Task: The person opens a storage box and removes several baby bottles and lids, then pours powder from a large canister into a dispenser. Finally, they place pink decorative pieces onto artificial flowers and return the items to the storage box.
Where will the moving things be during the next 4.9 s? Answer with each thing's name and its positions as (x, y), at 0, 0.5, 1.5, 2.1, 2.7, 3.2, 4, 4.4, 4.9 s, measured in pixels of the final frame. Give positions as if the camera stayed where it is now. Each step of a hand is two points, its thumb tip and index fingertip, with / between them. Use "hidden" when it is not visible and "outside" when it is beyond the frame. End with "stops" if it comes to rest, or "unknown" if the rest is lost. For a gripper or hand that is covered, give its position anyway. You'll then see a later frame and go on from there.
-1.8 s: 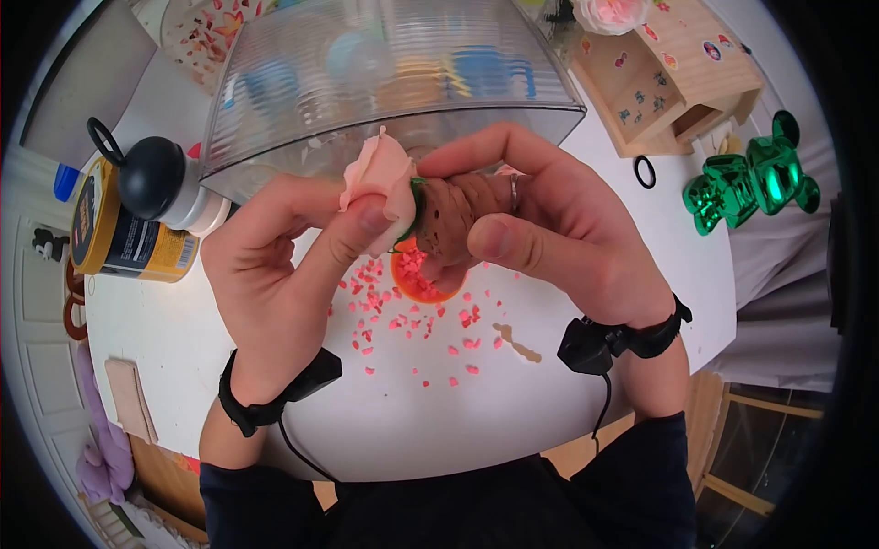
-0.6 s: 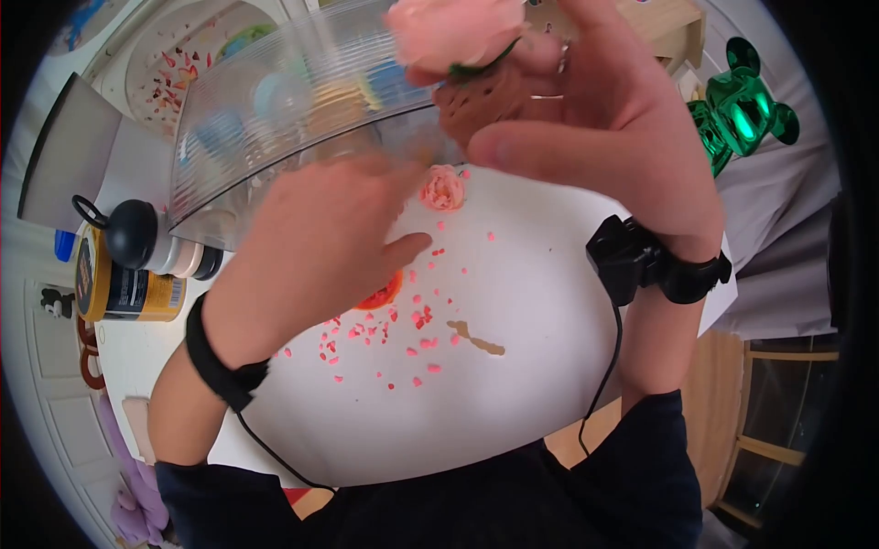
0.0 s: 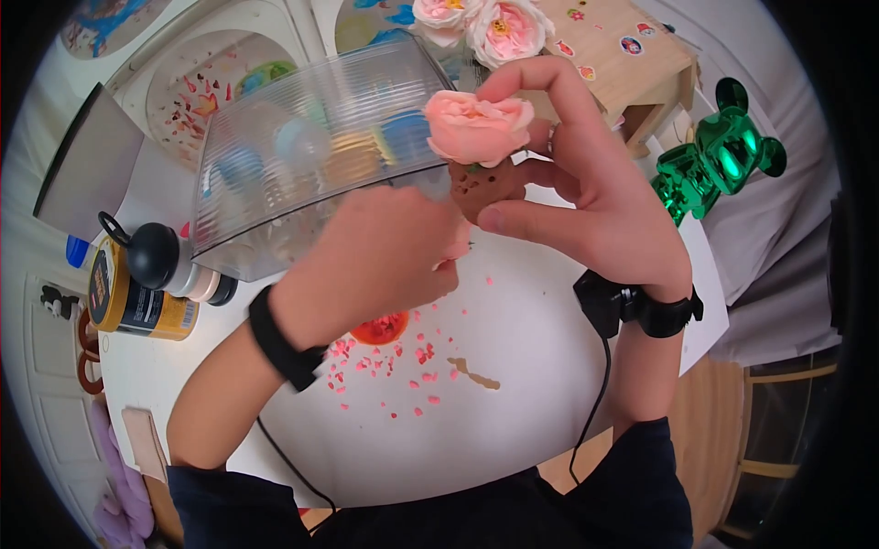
brown Groot figurine vase: (485, 188) (418, 272) (402, 287) (414, 281) (336, 306) (211, 225) (222, 203) stops
large pink artificial rose: (478, 128) (399, 218) (363, 238) (359, 254) (327, 254) (213, 189) (214, 169) stops
small pink artificial rosebud: (397, 255) (325, 271) (326, 302) (336, 290) (293, 305) (233, 254) (178, 200) stops
orange funnel on small bottle: (379, 324) (379, 324) (379, 324) (379, 324) (379, 324) (379, 324) (382, 306) (492, 254) (562, 221)
left hand: (426, 269)/(429, 243) (329, 313)/(334, 265) (332, 340)/(315, 304) (340, 308)/(330, 299) (368, 311)/(320, 203) (215, 226)/(211, 173) (260, 313)/(247, 285) (286, 379)/(278, 358) (331, 363)/(317, 308)
right hand: (485, 224)/(478, 95) (432, 310)/(397, 180) (404, 316)/(368, 208) (378, 313)/(357, 236) (356, 325)/(331, 222) (400, 308)/(397, 243) (393, 345)/(383, 278) (492, 288)/(500, 226) (552, 249)/(570, 200)

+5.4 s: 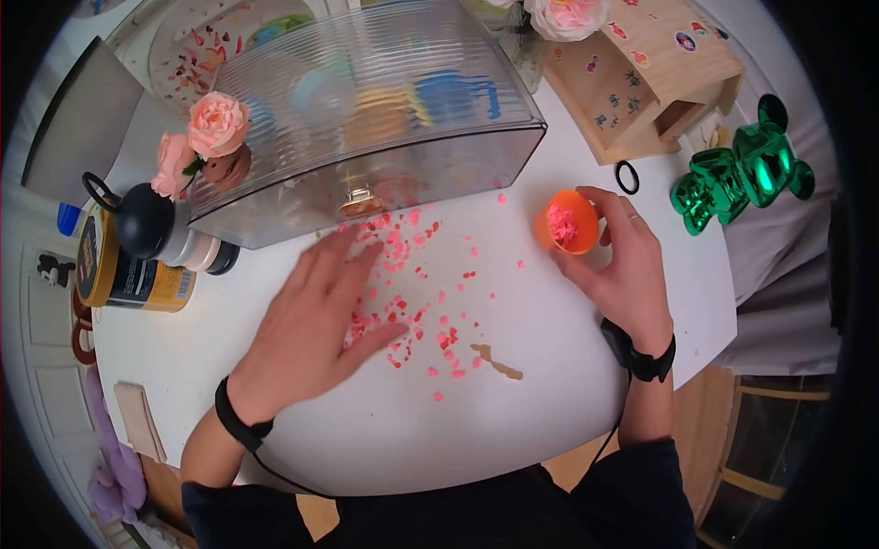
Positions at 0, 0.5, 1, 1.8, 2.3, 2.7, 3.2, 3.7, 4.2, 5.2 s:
orange funnel on small bottle: (569, 222) (549, 234) (549, 234) (549, 234) (549, 234) (549, 234) (549, 234) (551, 235) (564, 225) (561, 235)
pink decorative pieces: (400, 291) (399, 293) (384, 295) (396, 294) (409, 296) (415, 292) (412, 292) (411, 323) (417, 335) (385, 277)
left hand: (394, 328)/(377, 248) (363, 287)/(346, 243) (287, 257)/(293, 233) (354, 259)/(369, 225) (396, 259)/(410, 224) (403, 254)/(413, 219) (392, 253)/(407, 225) (408, 263)/(440, 231) (471, 245)/(514, 213) (390, 339)/(422, 323)
right hand: (559, 252)/(585, 195) (541, 270)/(562, 199) (534, 240)/(535, 145) (546, 239)/(545, 192) (554, 229)/(554, 200) (557, 227)/(557, 200) (556, 227)/(558, 203) (541, 252)/(551, 202) (558, 247)/(565, 190) (553, 259)/(561, 203)

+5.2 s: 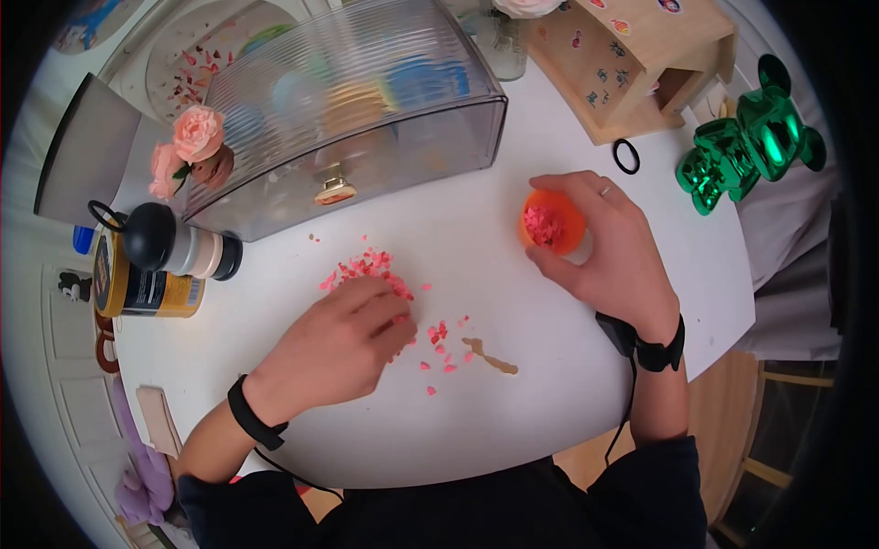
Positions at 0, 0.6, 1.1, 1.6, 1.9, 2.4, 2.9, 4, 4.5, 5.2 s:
orange funnel on small bottle: (551, 222) (512, 259) (511, 261) (509, 264) (508, 266) (507, 269) (503, 269) (503, 269) (494, 290) (497, 290)
pink decorative pieces: (375, 274) (390, 302) (403, 306) (417, 328) (429, 337) (377, 327) (377, 327) (377, 327) (384, 331) (359, 303)
left hand: (378, 335)/(408, 318) (350, 296)/(367, 260) (358, 321)/(390, 279) (375, 340)/(408, 304) (396, 322)/(432, 283) (293, 308)/(299, 284) (266, 291)/(209, 239) (282, 333)/(273, 293) (347, 335)/(352, 300) (396, 368)/(408, 345)
right hand: (540, 248)/(544, 189) (498, 287)/(494, 227) (498, 290)/(494, 229) (497, 293)/(493, 232) (493, 296)/(489, 234) (494, 299)/(489, 237) (542, 213)/(534, 169) (509, 290)/(504, 196) (492, 326)/(458, 252) (501, 320)/(470, 250)

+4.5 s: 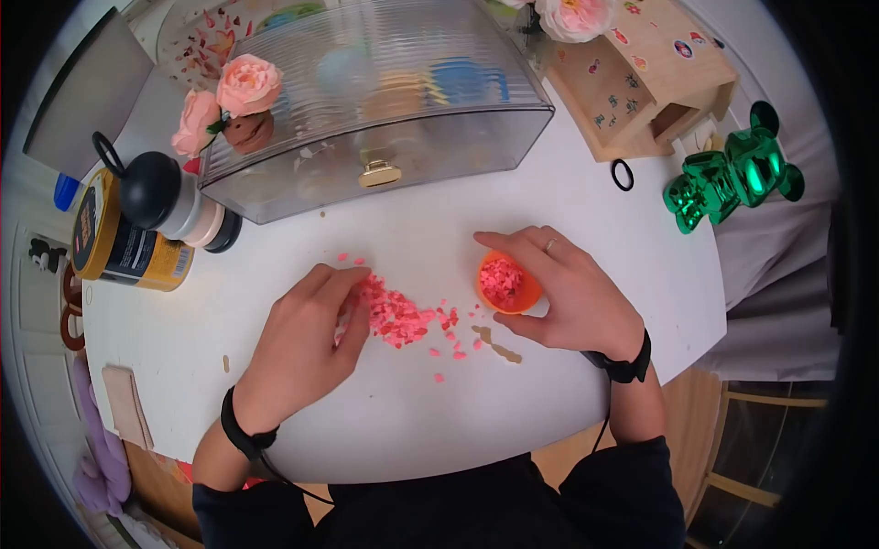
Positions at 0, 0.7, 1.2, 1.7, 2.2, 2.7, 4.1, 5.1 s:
orange funnel on small bottle: (508, 280) (510, 281) (509, 281) (506, 281) (507, 281) (507, 282) (504, 288) (493, 300)
pink decorative pieces: (393, 316) (367, 286) (370, 285) (368, 286) (364, 279) (374, 304) stops
left hand: (360, 315)/(368, 280) (406, 353)/(422, 329) (437, 346)/(448, 325) (437, 344)/(458, 324) (422, 335)/(446, 311) (403, 376)/(435, 348) (372, 363)/(382, 351) (325, 300)/(315, 251)
right hand: (505, 314)/(483, 239) (512, 309)/(492, 239) (512, 308)/(497, 238) (508, 310)/(492, 238) (506, 311)/(490, 240) (510, 311)/(486, 239) (493, 322)/(482, 245) (488, 334)/(467, 251)

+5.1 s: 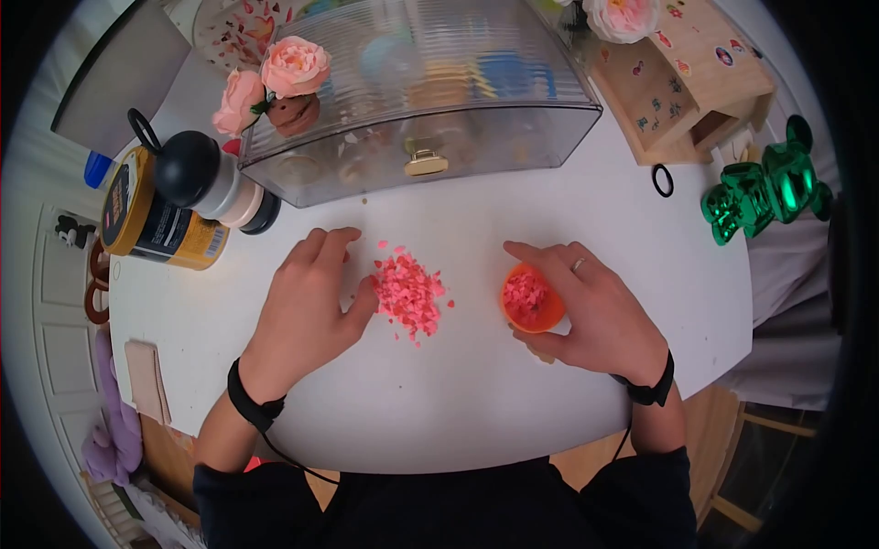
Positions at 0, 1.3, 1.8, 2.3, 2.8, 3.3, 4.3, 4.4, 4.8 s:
orange funnel on small bottle: (532, 298) (500, 315) (502, 318) (500, 316) (505, 304) stops
pink decorative pieces: (408, 292) (416, 296) (411, 262) (414, 262) (437, 296) (440, 288) (409, 310) (410, 309) (415, 313)
left hand: (363, 287)/(355, 238) (398, 289)/(407, 271) (488, 336)/(513, 315) (461, 319)/(494, 302) (445, 314)/(437, 271) (448, 318)/(461, 298) (377, 269)/(415, 249) (389, 276)/(423, 256) (401, 297)/(439, 282)
right hand: (525, 332)/(511, 246) (507, 354)/(496, 260) (500, 355)/(496, 264) (504, 348)/(498, 267) (513, 342)/(503, 265) (513, 340)/(509, 269) stops

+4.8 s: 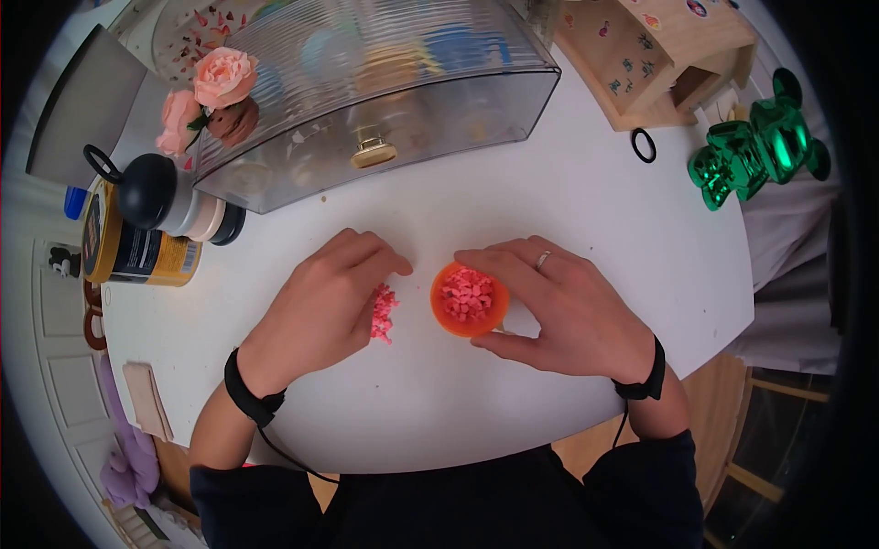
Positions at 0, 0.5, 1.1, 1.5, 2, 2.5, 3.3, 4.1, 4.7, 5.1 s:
pink decorative pieces: (380, 310) (368, 317) (370, 314) (398, 305) (414, 299) (371, 311) (378, 307) (394, 306) (380, 308) (406, 317)
left hand: (364, 295)/(400, 276) (372, 335)/(372, 295) (353, 309)/(361, 290) (412, 320)/(428, 296) (437, 301)/(451, 289) (347, 370)/(333, 366) (342, 297)/(356, 287) (383, 324)/(403, 293) (365, 306)/(375, 288) (450, 322)/(470, 306)

